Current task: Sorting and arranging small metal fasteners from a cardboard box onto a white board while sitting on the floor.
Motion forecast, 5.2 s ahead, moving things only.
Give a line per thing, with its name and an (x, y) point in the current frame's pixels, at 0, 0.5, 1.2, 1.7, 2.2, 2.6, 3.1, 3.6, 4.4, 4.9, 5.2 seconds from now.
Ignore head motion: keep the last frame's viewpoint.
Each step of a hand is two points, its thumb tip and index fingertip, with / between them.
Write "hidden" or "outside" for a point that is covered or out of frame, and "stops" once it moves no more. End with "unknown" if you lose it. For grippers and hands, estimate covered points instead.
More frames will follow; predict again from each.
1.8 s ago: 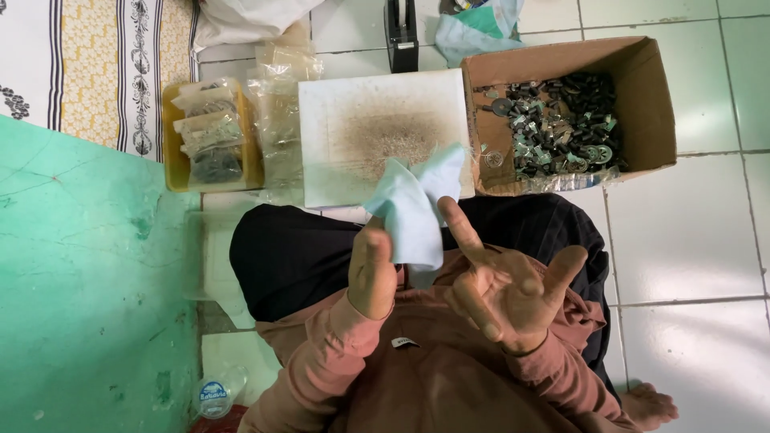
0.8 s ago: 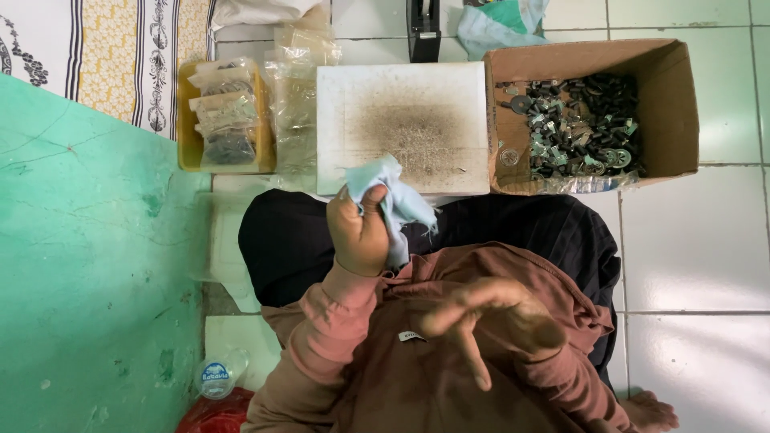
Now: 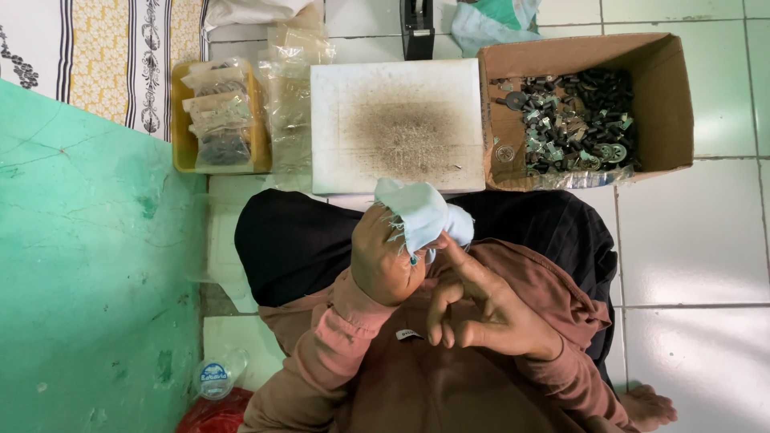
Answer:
light blue wiping cloth: (421, 214) (414, 221) (435, 205) (416, 214) (427, 214) (413, 227) (424, 211) (426, 229) (466, 233) (453, 235) (418, 203)
left hand: (417, 233)/(431, 224) (385, 196)/(404, 224) (456, 250)/(463, 242) (411, 216)/(423, 218) (458, 252)/(437, 238) (403, 213)/(414, 238) (458, 247)/(444, 224) (424, 216)/(419, 234) (489, 277)/(482, 250) (478, 257)/(474, 238) (432, 204)/(434, 202)
right hand: (447, 335)/(440, 233) (532, 368)/(441, 334) (605, 342)/(533, 246) (501, 392)/(484, 275) (596, 325)/(536, 213) (575, 317)/(501, 209) (557, 294)/(453, 242) (464, 348)/(431, 255) (488, 259)/(485, 331) (469, 270)/(488, 320) (494, 270)/(470, 314)

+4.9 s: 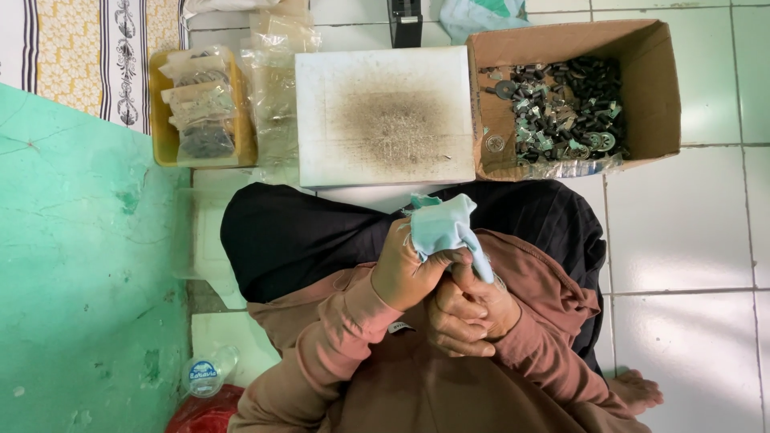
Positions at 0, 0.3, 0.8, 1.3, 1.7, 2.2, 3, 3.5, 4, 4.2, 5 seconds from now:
light blue wiping cloth: (445, 229) (410, 196) (474, 200) (474, 185) (483, 204) (448, 260) (447, 269) (501, 195) (474, 201) (467, 196) (457, 198)
left hand: (471, 250)/(466, 231) (424, 197)/(426, 195) (413, 224)/(445, 168) (382, 220)/(475, 178) (470, 285)/(500, 203) (442, 196)/(390, 161) (450, 229)/(439, 297) (367, 272)/(387, 132) (441, 323)/(429, 175) (414, 304)/(409, 166) (434, 324)/(402, 180)
right hand: (462, 263)/(482, 314) (487, 263)/(464, 308) (540, 165)/(526, 177) (502, 195)/(511, 192) (496, 173)/(497, 167) (446, 227)/(428, 213) (449, 236)/(429, 241) (567, 180)/(534, 144) (497, 154)/(463, 164) (479, 179)/(455, 164) (451, 178)/(441, 171)

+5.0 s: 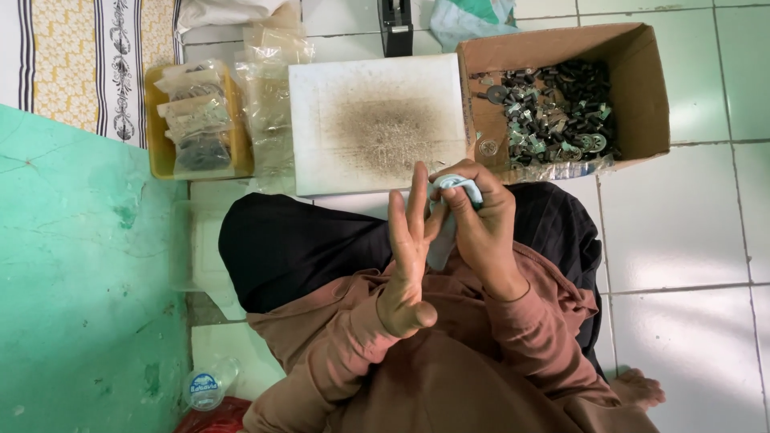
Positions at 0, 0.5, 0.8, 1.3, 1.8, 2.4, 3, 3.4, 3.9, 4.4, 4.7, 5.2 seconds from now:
light blue wiping cloth: (450, 204) (455, 202) (463, 208) (458, 209) (383, 198) (411, 185) (402, 214) (408, 175) (406, 187) (379, 193) (405, 185) (414, 210)
left hand: (429, 329)/(394, 189) (421, 335)/(387, 187) (429, 343)/(393, 187) (442, 221)/(396, 158) (347, 197)/(357, 199) (437, 205)/(408, 170) (356, 175)/(386, 194) (430, 191)/(423, 179) (430, 206)/(411, 197) (362, 183)/(366, 186) (441, 213)/(426, 188) (388, 195)/(395, 221)
right hand: (443, 185)/(433, 178) (474, 178)/(439, 167) (472, 170)/(444, 177) (512, 164)/(451, 148) (607, 165)/(545, 113) (553, 293)/(482, 182) (570, 283)/(498, 171) (523, 298)/(460, 183) (506, 295)/(452, 182) (500, 287)/(434, 194) (508, 284)/(412, 204) (421, 328)/(396, 225)

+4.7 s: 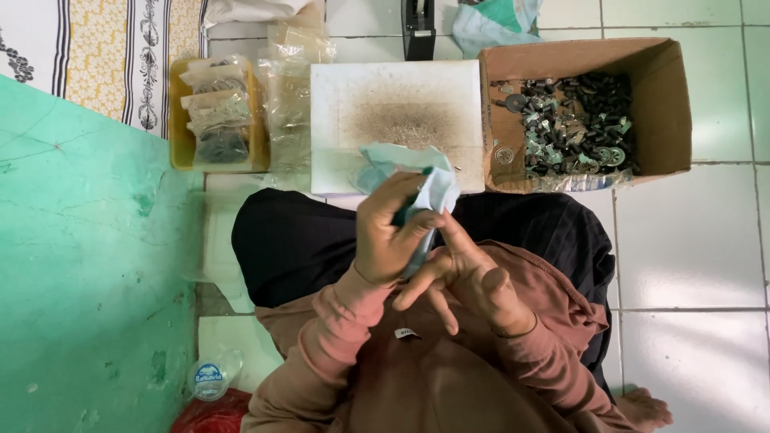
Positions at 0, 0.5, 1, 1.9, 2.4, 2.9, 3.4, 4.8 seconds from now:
light blue wiping cloth: (419, 183) (425, 210) (423, 193) (421, 205) (463, 218) (463, 215) (457, 220) (402, 191)
left hand: (453, 213)/(440, 188) (400, 193)/(406, 219) (403, 200)/(433, 191) (393, 190)/(410, 233) (462, 227)/(471, 236) (481, 259)/(474, 249) (430, 201)/(438, 216) (399, 186)/(404, 192)
right hand: (518, 287)/(425, 202) (427, 326)/(408, 222) (548, 267)/(423, 209) (513, 231)/(476, 313) (465, 250)/(476, 303) (467, 244)/(478, 304) (436, 253)/(453, 322) (557, 272)/(433, 204)

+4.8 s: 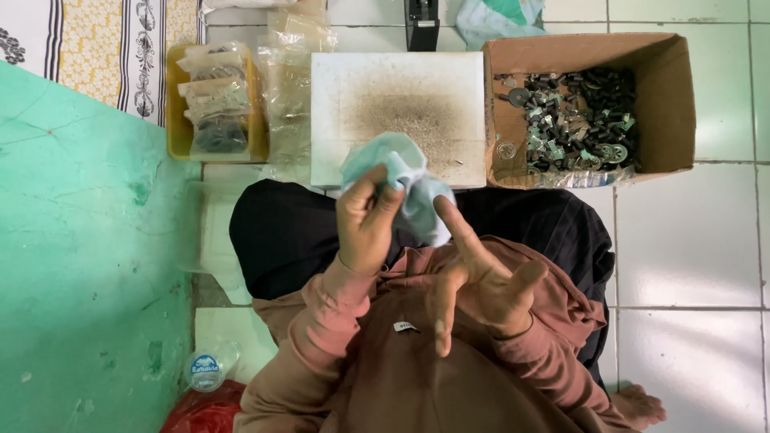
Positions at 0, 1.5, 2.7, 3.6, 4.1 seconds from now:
light blue wiping cloth: (403, 186) (433, 195) (383, 200) (416, 238) (453, 169)
left hand: (401, 182)/(405, 187) (391, 194)/(424, 175) (373, 182)/(362, 160) (428, 224)/(427, 220) (439, 186)/(439, 172)
right hand: (559, 272)/(435, 200) (566, 243)/(451, 199) (438, 330)/(400, 320) (416, 257)/(449, 168) (450, 179)/(455, 153)

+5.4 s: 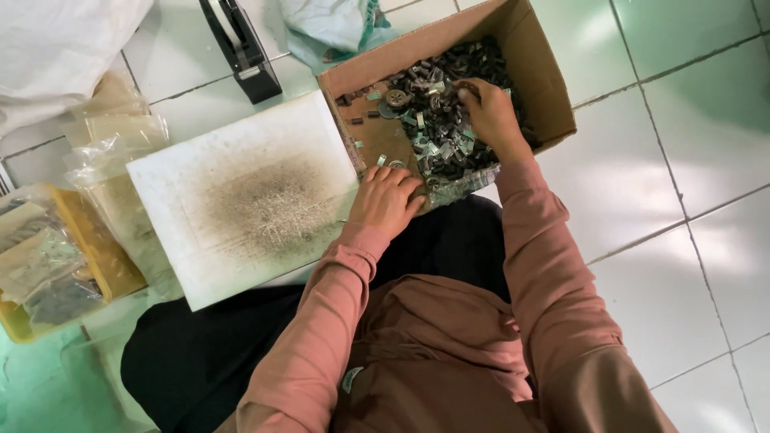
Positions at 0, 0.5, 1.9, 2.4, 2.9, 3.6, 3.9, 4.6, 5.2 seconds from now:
round silver metal discs: hidden (411, 151) (388, 155) (372, 161) (374, 159) (374, 159) (379, 160) (380, 167) (379, 166)
left hand: (424, 197)/(418, 184) (416, 156)/(395, 129) (374, 149)/(373, 128) (374, 156)/(369, 131) (377, 156)/(373, 130) (377, 154)/(372, 130) (377, 150)/(378, 128) (383, 159)/(384, 134) (379, 156)/(378, 130)
right hand: (462, 91)/(456, 81) (423, 160)/(418, 141) (404, 121)/(399, 108) (394, 168)/(395, 153) (437, 125)/(438, 92) (462, 115)/(461, 108) (447, 112)/(444, 97) (433, 104)/(431, 97) (417, 143)/(410, 123)

